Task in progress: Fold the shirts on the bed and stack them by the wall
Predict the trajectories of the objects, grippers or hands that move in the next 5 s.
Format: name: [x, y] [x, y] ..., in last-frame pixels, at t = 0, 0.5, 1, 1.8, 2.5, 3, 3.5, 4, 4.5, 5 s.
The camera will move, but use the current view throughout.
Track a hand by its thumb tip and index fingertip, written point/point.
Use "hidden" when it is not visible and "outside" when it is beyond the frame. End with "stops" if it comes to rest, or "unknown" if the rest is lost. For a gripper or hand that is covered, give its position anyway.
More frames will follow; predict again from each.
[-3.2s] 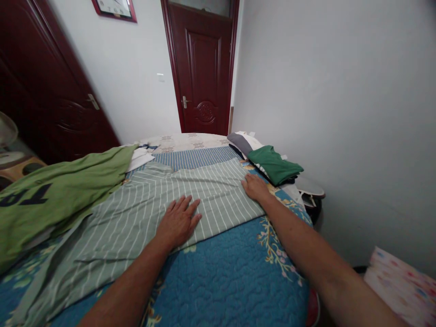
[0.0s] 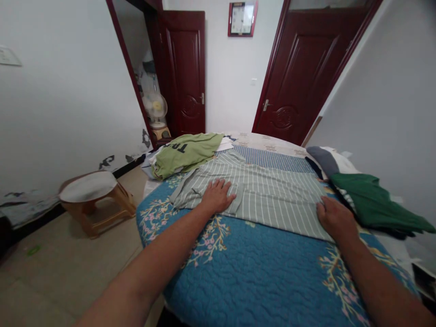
left hand: [235, 195]/[231, 183] [233, 195]/[229, 181] [218, 188]/[215, 182] [206, 184]/[206, 182] [205, 163]/[204, 160] [213, 155]/[211, 151] unknown
right hand: [318, 205]/[319, 198] [319, 216]/[320, 207] [320, 214]/[325, 208] [323, 213]/[332, 210] [333, 214]/[335, 214] [317, 176]/[313, 168] [314, 173]/[314, 174] [317, 176]/[316, 177] [313, 177]/[312, 177] [309, 175]/[312, 177]

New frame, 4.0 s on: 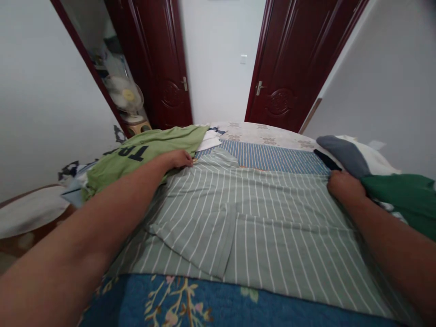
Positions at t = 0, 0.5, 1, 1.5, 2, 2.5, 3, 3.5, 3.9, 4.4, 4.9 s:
gray-green shirt with white stripes: [238, 211] [238, 211] [236, 210] [237, 208] [243, 226] [245, 236] [245, 231] [252, 238] [249, 223] [246, 221] [249, 238]
left hand: [194, 165]/[191, 167] [203, 160]/[199, 158] [218, 150]/[215, 151] [215, 138]/[212, 138] [205, 154]/[204, 155] [185, 218]/[185, 210] [205, 227]/[214, 210] [180, 202]/[180, 194] [178, 196]/[178, 183] [196, 231]/[190, 205] [182, 274]/[189, 273]
right hand: [337, 179]/[333, 179] [331, 180]/[328, 179] [327, 179]/[329, 180] [345, 175]/[341, 176] unknown

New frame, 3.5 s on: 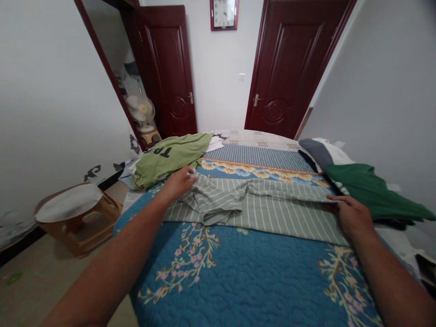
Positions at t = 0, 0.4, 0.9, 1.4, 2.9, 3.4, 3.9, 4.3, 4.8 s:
left hand: [196, 180]/[195, 177] [193, 181]/[192, 173] [207, 197]/[202, 183] [201, 214]/[205, 216] unknown

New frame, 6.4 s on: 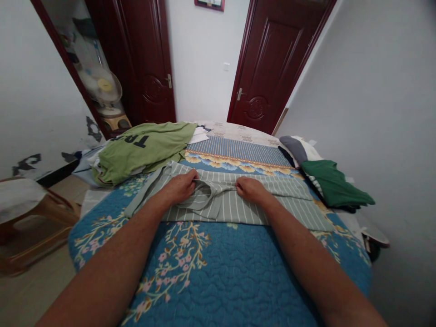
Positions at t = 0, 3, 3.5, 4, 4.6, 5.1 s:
left hand: [193, 184]/[197, 182] [203, 184]/[196, 173] [204, 187]/[189, 171] [222, 209]/[227, 191] [209, 190]/[215, 188] [210, 194]/[215, 194]

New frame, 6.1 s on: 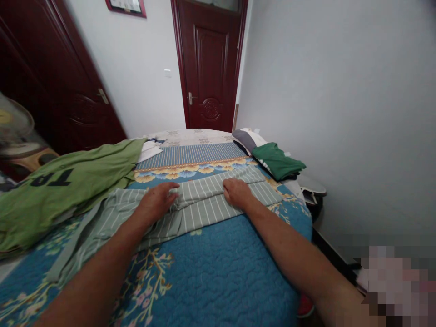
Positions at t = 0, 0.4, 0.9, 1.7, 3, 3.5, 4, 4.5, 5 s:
left hand: [178, 195]/[180, 189] [186, 198]/[184, 190] [186, 201]/[176, 189] [161, 197]/[144, 189] [168, 203]/[152, 192] [168, 203]/[152, 191] [167, 203]/[145, 190] [158, 200]/[136, 194] [186, 216]/[182, 198]
right hand: [226, 190]/[226, 188] [253, 180]/[253, 180] [238, 181]/[240, 180] [244, 182]/[250, 182] [168, 201]/[173, 190] [222, 180]/[228, 172] [244, 176]/[250, 172] stops

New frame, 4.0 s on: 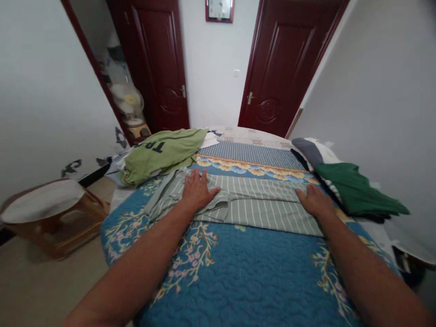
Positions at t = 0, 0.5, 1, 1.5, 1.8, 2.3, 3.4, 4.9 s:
left hand: [218, 187]/[204, 170] [211, 182]/[196, 172] [232, 205]/[231, 188] [225, 185]/[225, 184] [211, 181]/[210, 180] [216, 185]/[214, 183] [216, 186]/[215, 185] [216, 187]/[216, 186]
right hand: [298, 189]/[306, 187] [299, 189]/[307, 186] [301, 189]/[309, 185] [340, 213]/[333, 203] [343, 209]/[337, 204] [329, 204]/[328, 206] [326, 193]/[324, 196] [315, 184]/[315, 183]

